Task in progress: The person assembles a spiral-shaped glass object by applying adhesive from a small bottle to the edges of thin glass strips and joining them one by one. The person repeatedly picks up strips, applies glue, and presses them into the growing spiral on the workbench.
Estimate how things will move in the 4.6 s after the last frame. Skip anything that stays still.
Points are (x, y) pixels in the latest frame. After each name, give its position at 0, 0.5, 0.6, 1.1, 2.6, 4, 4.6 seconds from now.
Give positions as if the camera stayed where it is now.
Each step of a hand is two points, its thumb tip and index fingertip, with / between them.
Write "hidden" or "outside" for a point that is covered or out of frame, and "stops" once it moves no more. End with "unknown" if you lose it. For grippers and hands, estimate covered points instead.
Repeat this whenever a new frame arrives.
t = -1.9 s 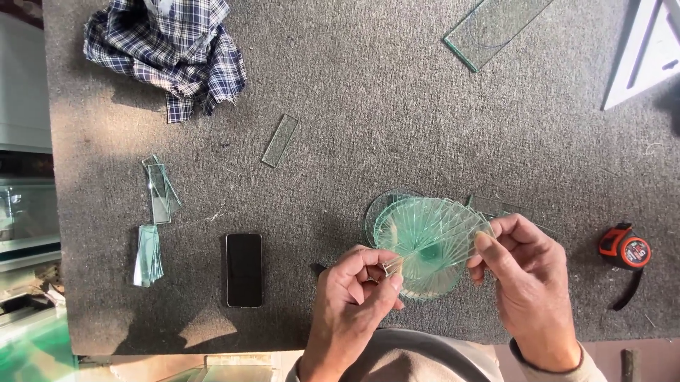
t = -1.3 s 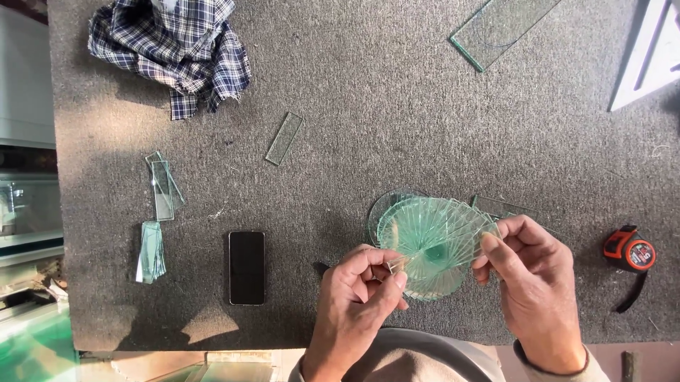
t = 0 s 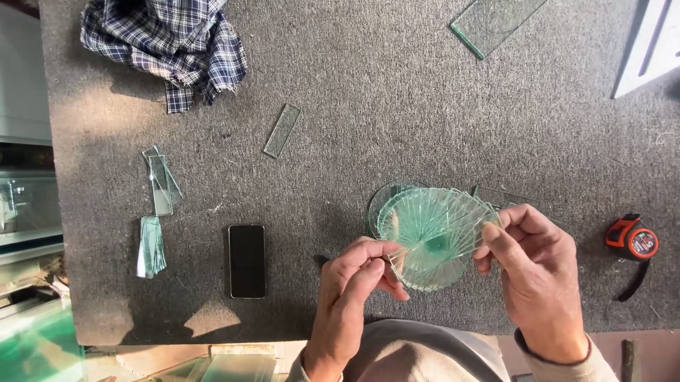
left hand: (380, 264)/(405, 252) (404, 273)/(406, 254) stops

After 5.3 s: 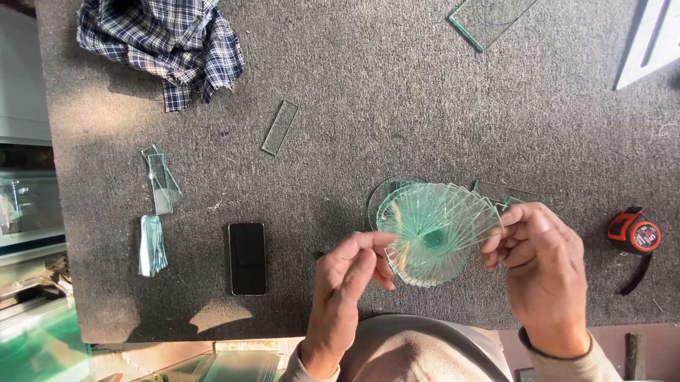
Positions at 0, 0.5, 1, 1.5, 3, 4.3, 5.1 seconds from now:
left hand: (369, 254)/(397, 240) (354, 240)/(376, 238) (364, 256)/(379, 246) (381, 266)/(393, 244) (390, 266)/(398, 246) (396, 270)/(401, 245) (399, 271)/(402, 244)
right hand: (534, 215)/(503, 225) (485, 256)/(484, 262) (491, 250)/(488, 254) (543, 231)/(522, 237) (500, 233)/(499, 222) (500, 234)/(499, 222) (505, 236)/(501, 224)

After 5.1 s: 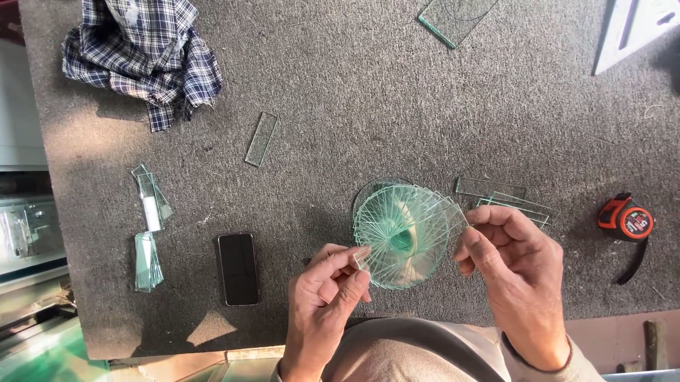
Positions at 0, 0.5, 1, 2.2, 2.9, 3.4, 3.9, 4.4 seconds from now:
thin glass strip: (512, 213) hidden hidden (512, 227) (522, 240) (528, 254) stops
left hand: (366, 275)/(371, 248) (369, 279)/(371, 250) (347, 273)/(368, 250) (384, 322)/(381, 306) (378, 316)/(373, 302) (329, 214)/(370, 188) (321, 249)/(359, 207) (325, 275)/(331, 233)
right hand: (468, 233)/(465, 221) (467, 234)/(466, 221) (474, 232)/(468, 219) (518, 237)/(528, 230) (521, 255)/(520, 239) (428, 248)/(417, 234) (431, 227)/(426, 204) (438, 213)/(423, 206)

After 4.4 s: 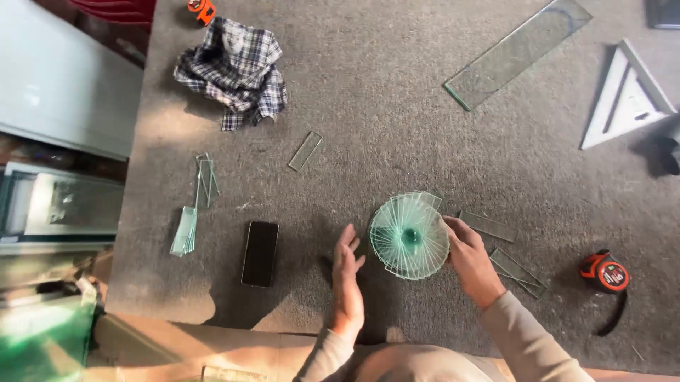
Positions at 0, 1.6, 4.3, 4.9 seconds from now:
green glass spiral: (409, 236) (407, 233) (419, 261) (419, 261)
left hand: (340, 249)/(349, 225) (404, 277)/(360, 228) unknown
right hand: (438, 222)/(426, 219) (416, 191)/(409, 189) (490, 289)/(507, 268) (518, 288)/(540, 261)

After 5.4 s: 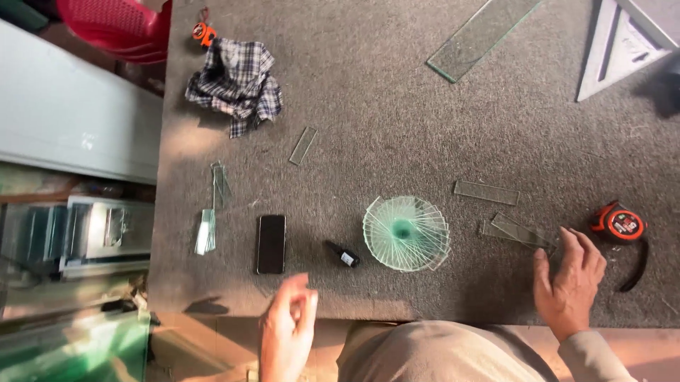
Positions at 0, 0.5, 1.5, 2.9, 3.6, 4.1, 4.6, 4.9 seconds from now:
thin glass strip: (507, 233) (507, 233) (507, 233) (507, 233) (521, 237) (463, 273) (378, 326) (366, 311)
left hand: (315, 301)/(309, 287) (344, 211)/(361, 196) (363, 211)/(382, 203) (378, 253)/(379, 231) (385, 312)/(386, 299) unknown
right hand: (540, 256)/(562, 232) (463, 292)/(448, 285) (429, 272)/(429, 269) (423, 255)/(421, 237) (532, 255)/(536, 252) unknown

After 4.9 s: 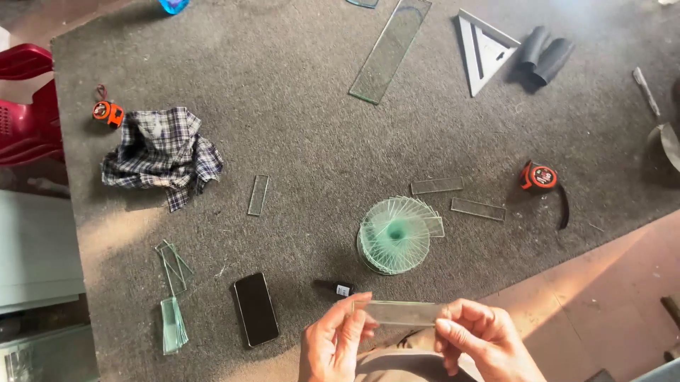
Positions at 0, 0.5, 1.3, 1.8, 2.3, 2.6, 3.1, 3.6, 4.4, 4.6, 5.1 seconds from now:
thin glass strip: (404, 313) (407, 256) (407, 235) (396, 280) (350, 321) (341, 313) (343, 306) stops
small black glue bottle: (339, 289) (339, 289) (339, 289) (339, 289) (339, 289) (346, 285) (386, 323) (392, 333) (472, 282) (475, 290) (447, 258)
black bottle cap: (321, 284) (321, 284) (321, 284) (321, 284) (321, 284) (323, 282) (360, 316) (338, 275) (316, 233) stops
left hand: (359, 311)/(376, 317) (364, 270)/(364, 251) (371, 244)/(360, 229) (362, 286)/(361, 276) (330, 323)/(333, 312) (323, 309)/(323, 299) (353, 313)/(361, 307) (355, 337)/(332, 336) (309, 234)/(312, 243) (313, 236)/(311, 237) (315, 237)/(309, 236)
right hand: (440, 325)/(441, 334) (450, 268)/(442, 278) (452, 246)/(441, 255) (446, 292)/(446, 311) (365, 301)/(366, 294) (340, 293)/(344, 276) (372, 329)/(375, 318) (395, 292)/(393, 295) (448, 275)/(463, 255) (457, 286)/(466, 253) (415, 244)/(441, 220)

